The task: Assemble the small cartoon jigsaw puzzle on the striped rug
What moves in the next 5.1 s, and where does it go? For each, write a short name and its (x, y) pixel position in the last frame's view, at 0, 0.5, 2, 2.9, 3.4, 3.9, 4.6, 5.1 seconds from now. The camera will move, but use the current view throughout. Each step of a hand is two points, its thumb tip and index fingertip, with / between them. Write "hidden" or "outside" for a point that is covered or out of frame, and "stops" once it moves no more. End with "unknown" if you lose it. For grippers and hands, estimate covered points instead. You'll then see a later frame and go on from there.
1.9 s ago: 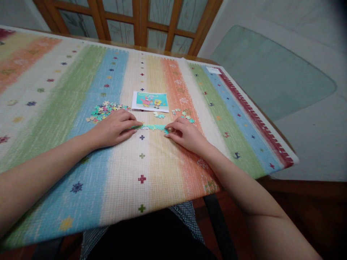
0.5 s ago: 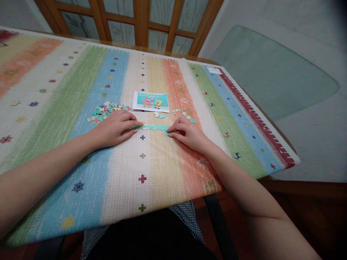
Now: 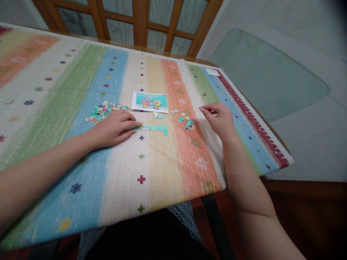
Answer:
turquoise jigsaw piece: (181, 120) (181, 120) (181, 120) (166, 137) stops
right hand: (202, 108)/(199, 111) (188, 123)/(190, 122) (183, 119)/(182, 120) (171, 141)/(168, 142) (171, 141)/(167, 142) (170, 142)/(167, 144) (165, 140)/(167, 142) (191, 113)/(188, 112)

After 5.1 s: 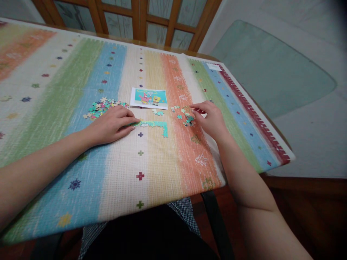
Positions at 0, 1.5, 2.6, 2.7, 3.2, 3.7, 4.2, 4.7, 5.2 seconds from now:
turquoise jigsaw piece: hidden (167, 121) (139, 134) (132, 136) (124, 132) (124, 131) (124, 131) (124, 130) (126, 129)
left hand: (134, 128)/(139, 124) (134, 127)/(139, 119) (119, 127)/(112, 131) (122, 129)/(114, 134) (121, 128)/(112, 133) (118, 130)/(120, 124) (120, 129)/(123, 124) stops
right hand: (191, 110)/(188, 108) (166, 121)/(166, 120) (141, 133)/(136, 132) (134, 139)/(131, 136) (126, 146)/(127, 135) (126, 146)/(128, 135) (125, 146)/(126, 136) (126, 147)/(126, 133) (127, 133)/(126, 128)

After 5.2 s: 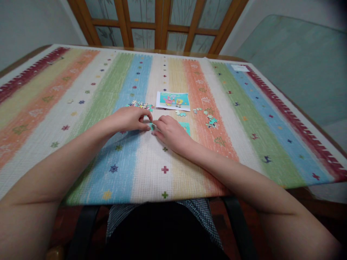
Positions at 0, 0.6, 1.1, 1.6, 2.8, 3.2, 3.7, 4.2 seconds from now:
right hand: (153, 131)/(152, 127) (153, 128)/(153, 128) (153, 129)/(150, 127) (153, 128)/(151, 128) (153, 129)/(154, 133) (154, 128)/(155, 133) (152, 124)/(153, 126) (154, 125)/(154, 129)

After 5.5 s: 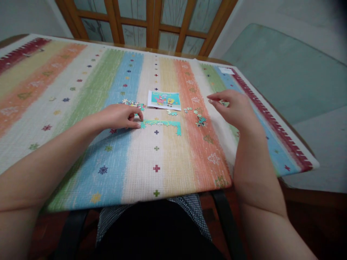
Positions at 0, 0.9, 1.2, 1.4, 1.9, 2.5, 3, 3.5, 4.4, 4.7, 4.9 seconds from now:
turquoise jigsaw piece: hidden (201, 116) (177, 119) (154, 129) (147, 128) (149, 130) (147, 132) (144, 131) stops
right hand: (211, 101)/(206, 100) (201, 116)/(200, 117) (180, 119)/(175, 121) (158, 127)/(156, 132) (151, 128)/(148, 130) (153, 132)/(151, 130) (148, 135)/(150, 134) (144, 133)/(147, 133) stops

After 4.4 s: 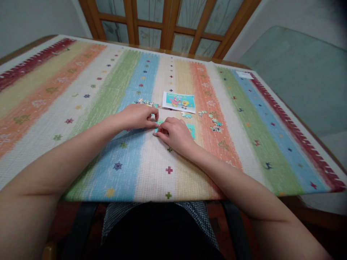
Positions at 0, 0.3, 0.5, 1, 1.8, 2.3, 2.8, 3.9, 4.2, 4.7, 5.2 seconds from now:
right hand: (155, 134)/(160, 134) (155, 133)/(160, 135) (155, 134)/(160, 134) (157, 134)/(157, 136) (158, 136)/(159, 136) (157, 135)/(159, 135) (155, 134)/(159, 135) (170, 130)/(167, 131) (223, 117)/(218, 117) (217, 125)/(218, 124) (222, 124)/(217, 124)

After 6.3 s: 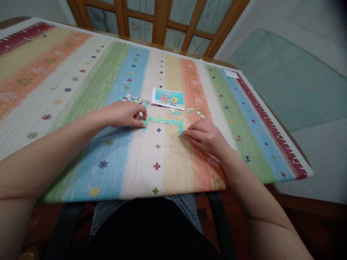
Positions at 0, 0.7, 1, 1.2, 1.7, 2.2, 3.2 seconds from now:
turquoise jigsaw piece: (182, 135) (176, 142) (174, 142) (173, 140) (166, 139) (151, 131) (145, 133)
left hand: (143, 125)/(142, 121) (166, 139)/(168, 140) (173, 145)/(169, 148) (174, 144)/(168, 145) (167, 139)/(165, 141) (152, 130)/(146, 138) (140, 130)/(147, 129)
right hand: (185, 135)/(182, 135) (180, 146)/(179, 144) (178, 144)/(177, 144) (179, 143)/(174, 146) (168, 149)/(164, 151) (155, 139)/(150, 144) (147, 134)/(152, 139)

